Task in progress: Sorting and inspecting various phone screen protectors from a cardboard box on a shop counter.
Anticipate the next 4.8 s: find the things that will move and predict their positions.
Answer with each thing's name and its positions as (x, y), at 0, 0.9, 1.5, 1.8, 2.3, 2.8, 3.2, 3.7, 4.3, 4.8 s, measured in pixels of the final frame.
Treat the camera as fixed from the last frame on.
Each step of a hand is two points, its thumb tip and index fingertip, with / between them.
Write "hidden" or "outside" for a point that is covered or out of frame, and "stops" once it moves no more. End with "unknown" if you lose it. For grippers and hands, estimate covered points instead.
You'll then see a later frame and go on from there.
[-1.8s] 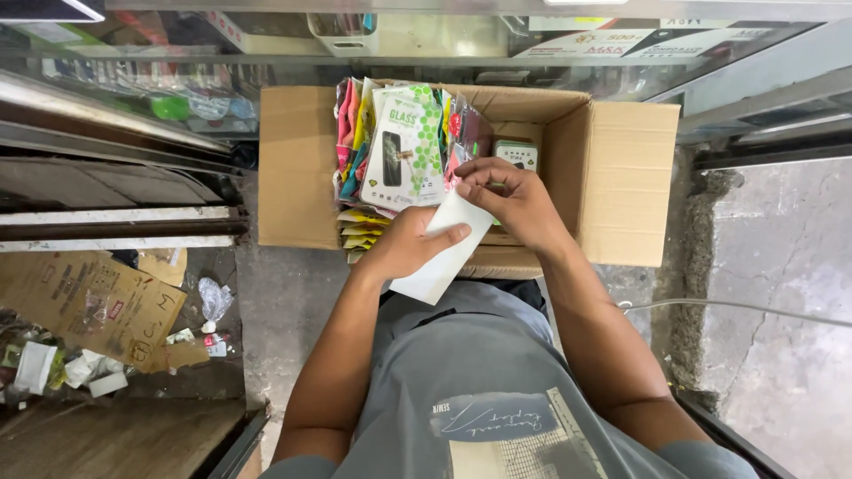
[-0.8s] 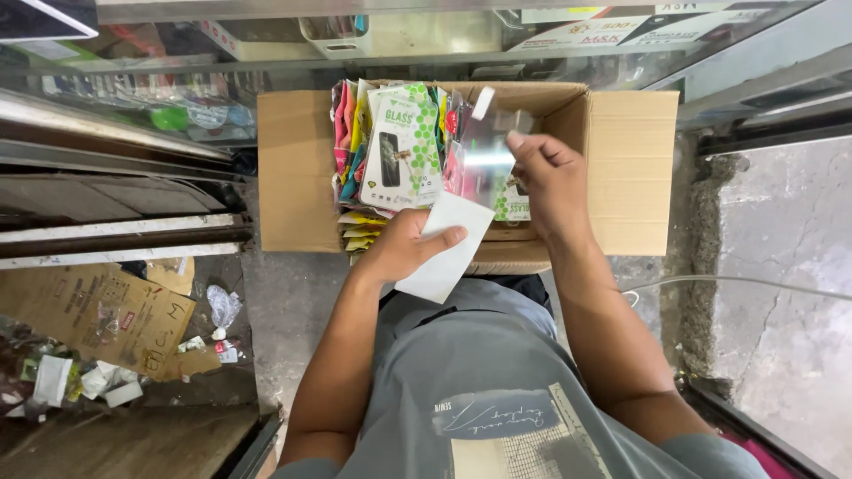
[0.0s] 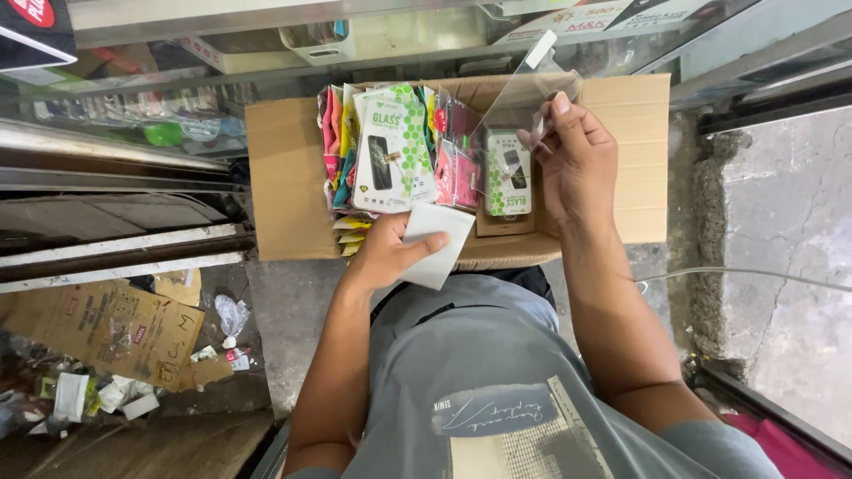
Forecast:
white paper sleeve: (435, 246) (442, 244) (442, 242) (443, 243) (445, 242) (434, 225) (435, 225) (437, 233) stops
clear glass screen protector: (518, 113) (513, 120) (504, 128) (499, 138) (489, 154) (569, 161) (559, 167) (515, 123) (489, 153) (463, 165)
left hand: (444, 240)/(448, 226) (459, 244)/(444, 169) (455, 241)/(444, 172) (457, 242)/(446, 171) (459, 245)/(442, 166) (451, 230)/(434, 174) (431, 211)/(426, 200) (452, 227)/(440, 213) (450, 226)/(439, 212) (442, 219)/(438, 212)
right hand: (565, 105)/(555, 118) (558, 108)/(548, 119) (553, 110)/(542, 121) (543, 114)/(533, 126) (526, 129)/(521, 138) (567, 118)/(569, 144) (566, 118)/(557, 137) (548, 123)/(529, 125) (520, 137)/(507, 139) (490, 155)/(505, 116)

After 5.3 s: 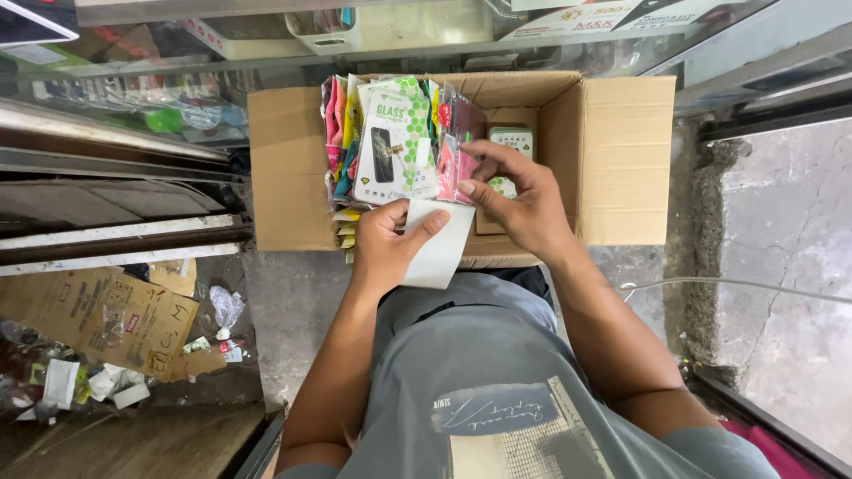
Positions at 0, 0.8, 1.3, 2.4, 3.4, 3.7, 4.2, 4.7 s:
white paper sleeve: (435, 245) (425, 248) (421, 231) (537, 181) (488, 202) (467, 207) (454, 203) (463, 165)
green and white screen protector case: (395, 141) (395, 141) (395, 141) (420, 145) (447, 204) (438, 218) (439, 215) (453, 177)
left hand: (442, 216)/(443, 212) (432, 213)/(433, 209) (419, 190)/(420, 192) (422, 164)/(403, 125) (430, 212)/(426, 197) (432, 214)/(428, 194) (426, 215)/(423, 196) (434, 181)/(428, 162)
right hand: (466, 187)/(467, 148) (455, 218)/(446, 207) (457, 225)/(452, 171) (547, 204)/(536, 205) (499, 226)/(506, 222) (477, 227)/(494, 190) (460, 222)/(490, 187) (450, 211)/(481, 160)

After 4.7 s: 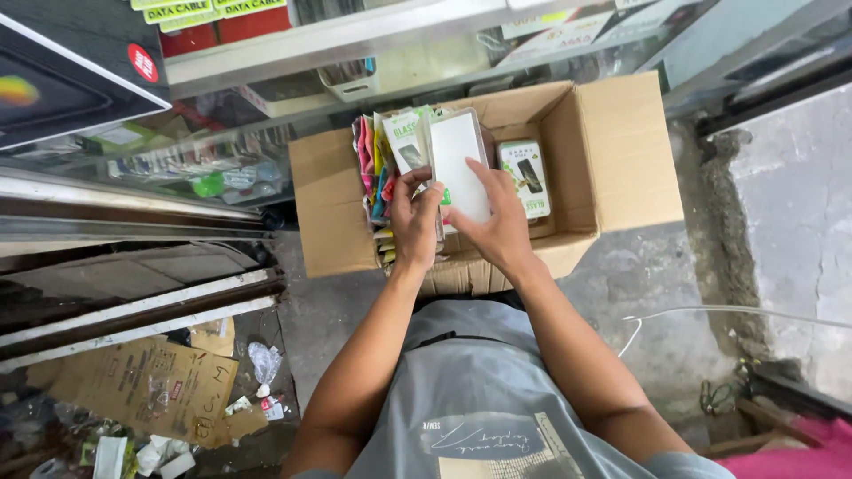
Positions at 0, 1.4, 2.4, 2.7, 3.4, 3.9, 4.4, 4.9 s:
green and white screen protector case: (450, 173) (435, 127) (466, 167) (470, 166) (475, 173) (482, 169) (480, 169) (461, 187)
left hand: (436, 187)/(429, 173) (459, 142)/(403, 129) (450, 169)/(444, 148) (456, 169)/(453, 152) (458, 177)/(453, 166) (472, 169)/(471, 155) (473, 166)/(476, 151) (456, 185)/(453, 178)
right hand: (454, 209)/(475, 158) (490, 144)/(473, 123) (501, 150)/(491, 141) (507, 146)/(499, 142) (508, 150)/(501, 150) (510, 151)/(502, 147) (501, 148)/(489, 153) (484, 179)/(477, 173)

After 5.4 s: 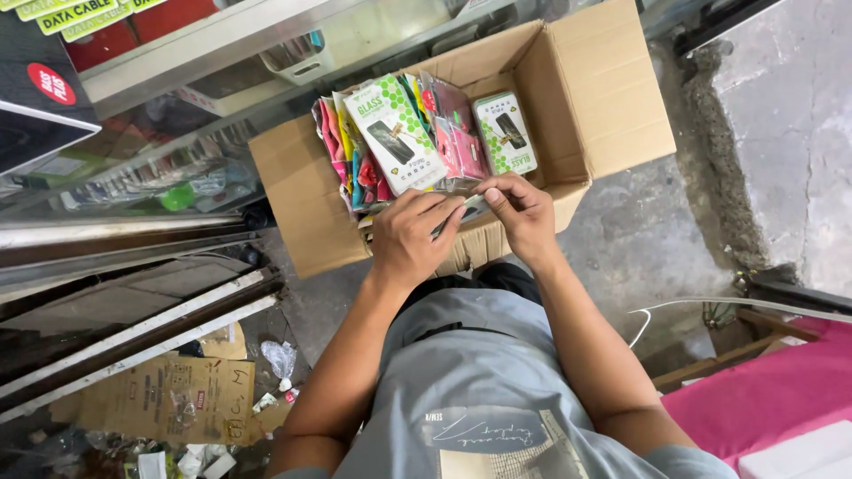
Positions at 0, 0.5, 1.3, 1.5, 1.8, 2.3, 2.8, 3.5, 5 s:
green and white screen protector case: (465, 210) (467, 214) (460, 185) (448, 195) (505, 48) outside outside outside outside
green and white screen protector case: (394, 136) (394, 136) (394, 136) (394, 136) (394, 136) (394, 136) (394, 136) (431, 114) (350, 214)
left hand: (460, 211)/(461, 200) (461, 214)/(460, 203) (422, 174)/(421, 165) (412, 169)/(411, 160) (384, 150)/(396, 135) (378, 168)/(386, 157) (398, 169)/(399, 159) (406, 144)/(389, 141) (403, 183)/(390, 145)
right hand: (487, 193)/(482, 189) (483, 200)/(482, 193) (526, 143)/(521, 137) (513, 170)/(505, 159) (586, 74)/(582, 59) outside outside (523, 21)/(515, 23) (419, 194)/(411, 170)

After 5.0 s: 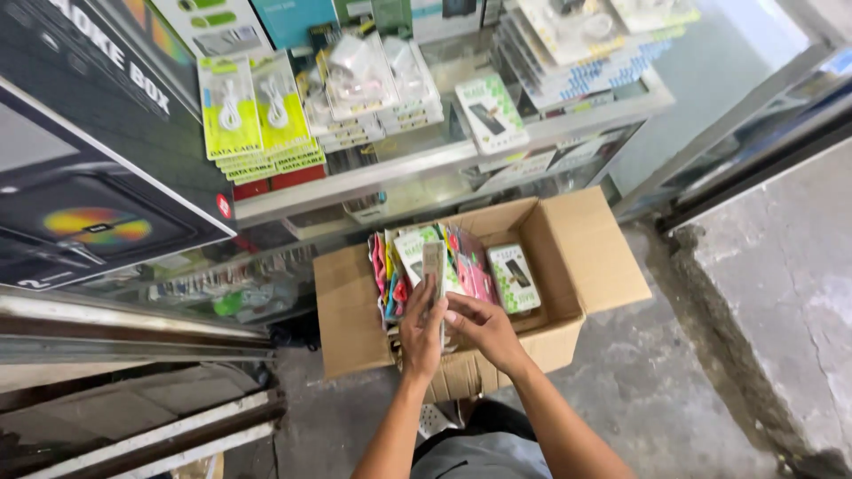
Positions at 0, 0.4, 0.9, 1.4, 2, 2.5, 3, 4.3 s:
green and white screen protector case: (433, 277) (451, 287) (456, 288) (440, 288) (439, 297) (416, 318) (438, 317) (434, 297)
white paper sleeve: hidden hidden (464, 285) (451, 282) (444, 285) (416, 303) (443, 305) (476, 277)
left hand: (441, 303)/(433, 279) (450, 292)/(436, 271) (437, 293)/(434, 279) (427, 292)/(423, 278) (437, 304)/(422, 293) (415, 320)/(397, 310) (444, 304)/(431, 299) (453, 323)/(426, 304)
right hand: (451, 314)/(445, 298) (462, 302)/(454, 289) (487, 290)/(478, 274) (474, 284)/(472, 275) (438, 308)/(445, 302) (416, 327)/(425, 327) (445, 317)/(452, 318) (484, 279)/(487, 283)

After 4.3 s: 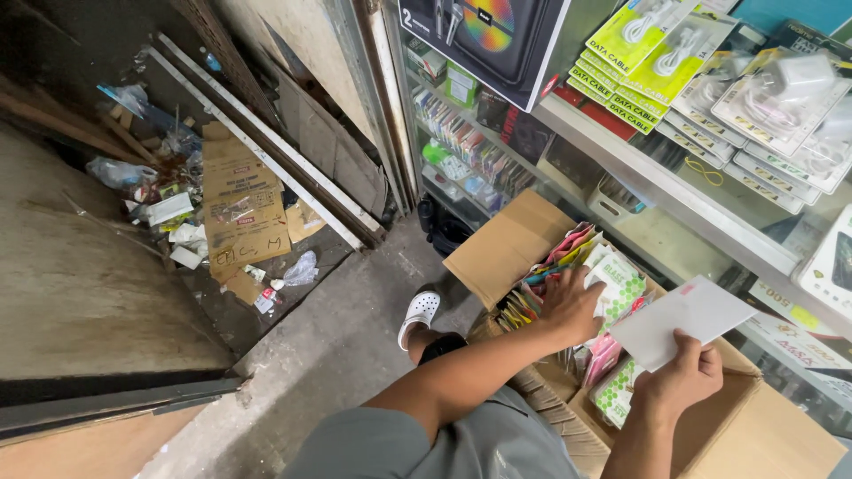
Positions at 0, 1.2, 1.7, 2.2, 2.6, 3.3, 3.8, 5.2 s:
green and white screen protector case: (606, 290) (609, 270) stops
white paper sleeve: (682, 323) (652, 277) (677, 293) (658, 317) (620, 330) (498, 293) (551, 305) (623, 316)
clear glass screen protector: hidden hidden (707, 244) (719, 282) (683, 290) (523, 236) (599, 258) (723, 358)
left hand: (601, 323)/(602, 285) (666, 244)/(675, 249) (685, 277)/(697, 282) (678, 305)/(687, 307) (633, 322)/(636, 322) (509, 264)/(514, 272) (565, 281)/(569, 285) (641, 289)/(635, 282)
right hand: (686, 335)/(683, 340) (625, 322)/(670, 293) (645, 321)/(699, 299) (733, 318)/(744, 302) (712, 292)/(708, 287) (535, 239)/(535, 231) (611, 263)/(610, 259) (776, 362)/(782, 354)

